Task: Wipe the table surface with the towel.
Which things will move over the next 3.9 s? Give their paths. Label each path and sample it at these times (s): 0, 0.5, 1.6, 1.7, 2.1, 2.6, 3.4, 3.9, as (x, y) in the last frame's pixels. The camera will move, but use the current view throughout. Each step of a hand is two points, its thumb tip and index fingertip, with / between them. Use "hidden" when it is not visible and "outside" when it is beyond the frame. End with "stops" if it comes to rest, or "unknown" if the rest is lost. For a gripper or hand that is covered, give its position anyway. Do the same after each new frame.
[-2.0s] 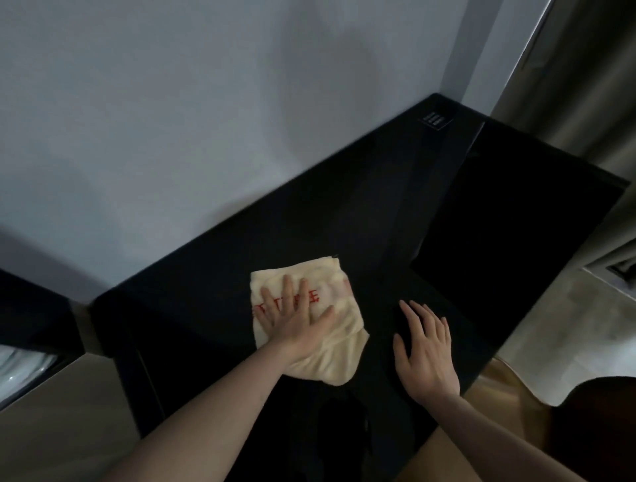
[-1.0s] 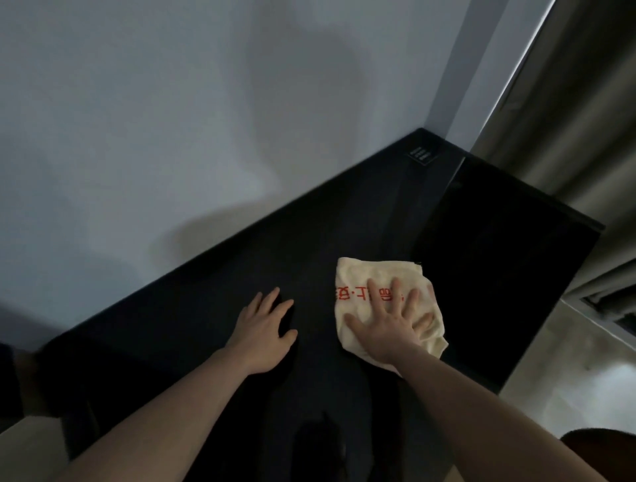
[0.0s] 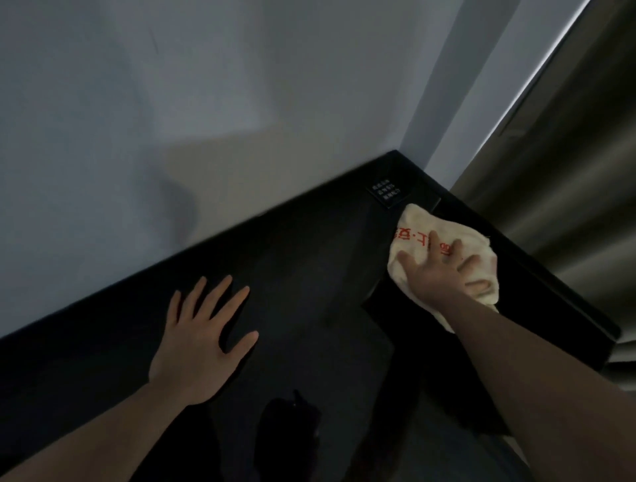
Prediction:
cream towel with red lettering: (444, 261) (404, 194) (361, 298) (335, 315) (154, 374) outside outside outside
left hand: (253, 330)/(245, 286) (252, 325)/(245, 284) (234, 330)/(235, 299) (192, 335)/(204, 317) outside outside outside outside
right hand: (398, 250)/(432, 232) (367, 178)/(388, 177) (315, 289)/(349, 266) (284, 310)/(321, 283) (86, 380)/(143, 329) outside outside outside

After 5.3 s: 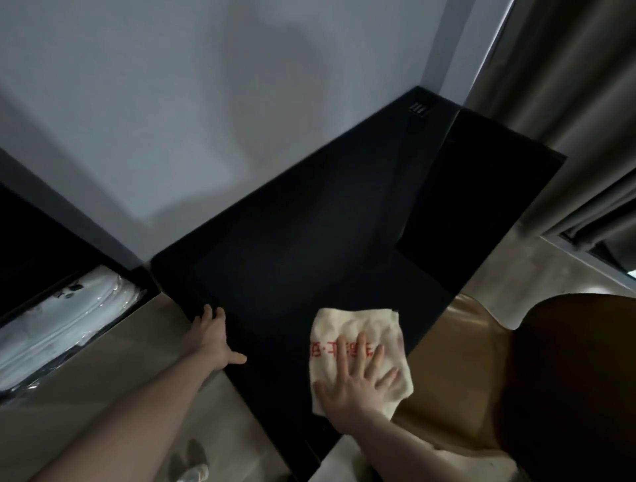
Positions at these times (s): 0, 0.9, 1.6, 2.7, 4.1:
cream towel with red lettering: (359, 360) (407, 317) (478, 234) (544, 157) (446, 135)
left hand: (246, 355)/(218, 305) (306, 331)/(300, 290) (403, 254)/(394, 218) (442, 205)/(413, 169) (436, 207)/(410, 168)
right hand: (317, 378)/(343, 338) (371, 326)/(395, 293) (446, 238)/(466, 218) (516, 152)/(534, 147) (429, 142)/(430, 127)

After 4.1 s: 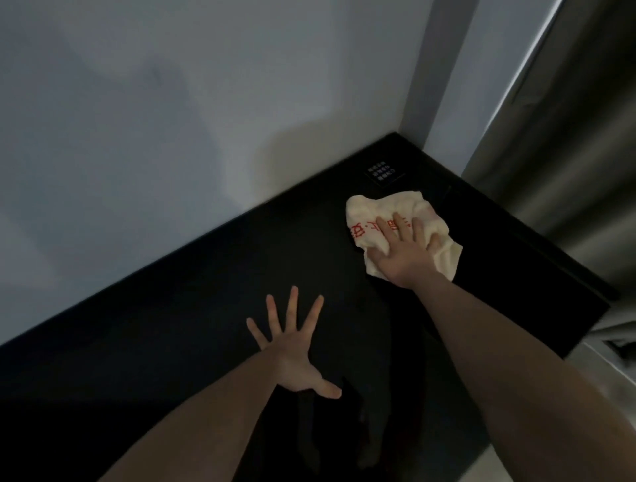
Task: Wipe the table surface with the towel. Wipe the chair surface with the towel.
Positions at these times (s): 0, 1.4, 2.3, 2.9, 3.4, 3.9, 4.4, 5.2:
cream towel with red lettering: (401, 236) outside (85, 380) outside outside outside outside outside
left hand: (339, 399)/(320, 297) outside outside outside outside outside outside outside
right hand: (370, 246)/(380, 217) outside (43, 404)/(67, 353) outside outside outside outside outside

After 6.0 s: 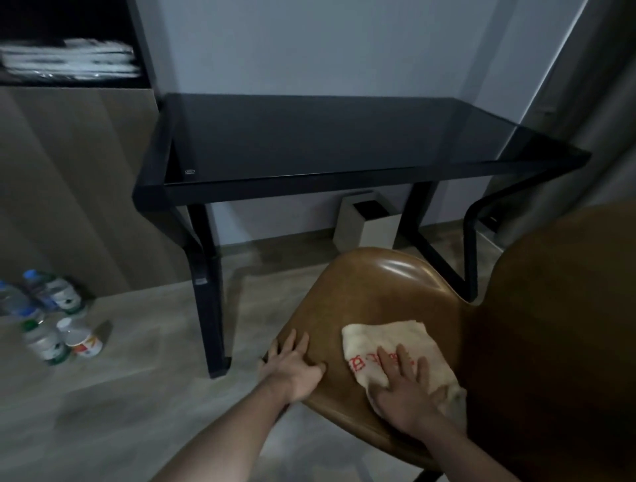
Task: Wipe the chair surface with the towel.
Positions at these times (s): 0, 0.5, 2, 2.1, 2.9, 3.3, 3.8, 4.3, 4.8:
cream towel with red lettering: (399, 370) (386, 307) (428, 315) (430, 334) (365, 289) (364, 346) (379, 323) (422, 314) (412, 377)
left hand: (326, 359)/(305, 329) (325, 356)/(308, 328) (326, 354)/(308, 326) (326, 356)/(308, 328) (319, 349)/(307, 324) (314, 347)/(310, 325) stops
right hand: (369, 377)/(381, 346) (353, 310)/(364, 287) (395, 317)/(412, 296) (394, 341)/(413, 315) (328, 300)/(342, 274) (337, 365)/(336, 330) (345, 330)/(361, 301) (391, 316)/(409, 295) (369, 387)/(388, 358)

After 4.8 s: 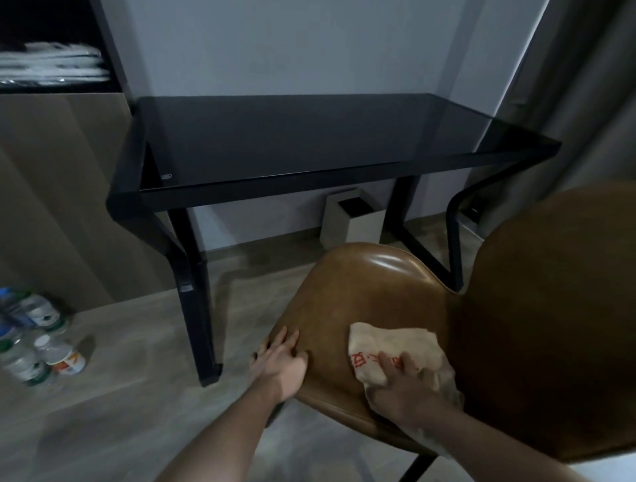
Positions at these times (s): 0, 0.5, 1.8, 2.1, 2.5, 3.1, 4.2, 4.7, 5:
cream towel with red lettering: (402, 370) (402, 303) (324, 311) (387, 295) (392, 353) (355, 314) (349, 350) (319, 305) (338, 346)
left hand: (304, 347)/(297, 326) (304, 344)/(297, 321) (292, 365)/(264, 349) (290, 354)/(277, 340) (293, 353)/(281, 348) (289, 346)/(282, 337) (284, 330)/(278, 323) (277, 312)/(276, 303) (274, 311)/(266, 315)
right hand: (361, 383)/(379, 353) (367, 304)/(388, 281) (296, 322)/(296, 298) (361, 303)/(372, 278) (356, 360)/(365, 339) (324, 318)/(329, 292) (325, 341)/(326, 343) (297, 294)/(302, 292) (327, 320)/(318, 320)

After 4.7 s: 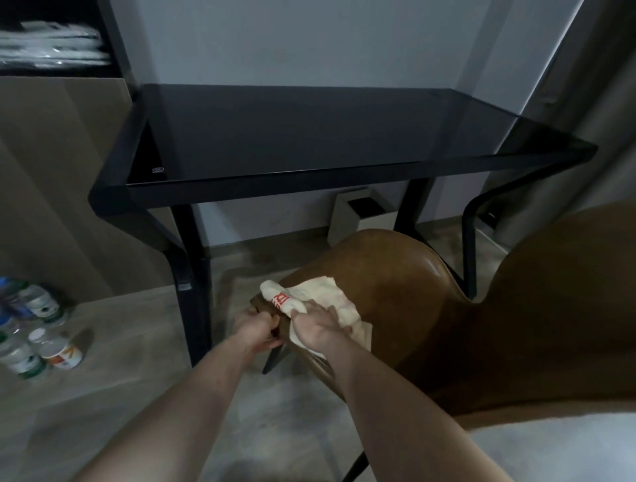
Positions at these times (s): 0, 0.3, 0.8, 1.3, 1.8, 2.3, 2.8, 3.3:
cream towel with red lettering: (321, 317) (339, 369) (445, 399) hidden outside outside outside outside
brown leather chair: (442, 353) (442, 353) (442, 353) (439, 370) (432, 355) (426, 372) (395, 394) (399, 358)
left hand: (275, 322)/(275, 312) (271, 323)/(262, 325) (275, 402)/(306, 359) outside/(603, 373) (512, 403)/(528, 396) (584, 428)/(564, 397) (468, 444)/(483, 401) (434, 408)/(444, 372)
right hand: (297, 304)/(304, 301) (328, 338)/(319, 336) (488, 379)/(440, 345) unknown

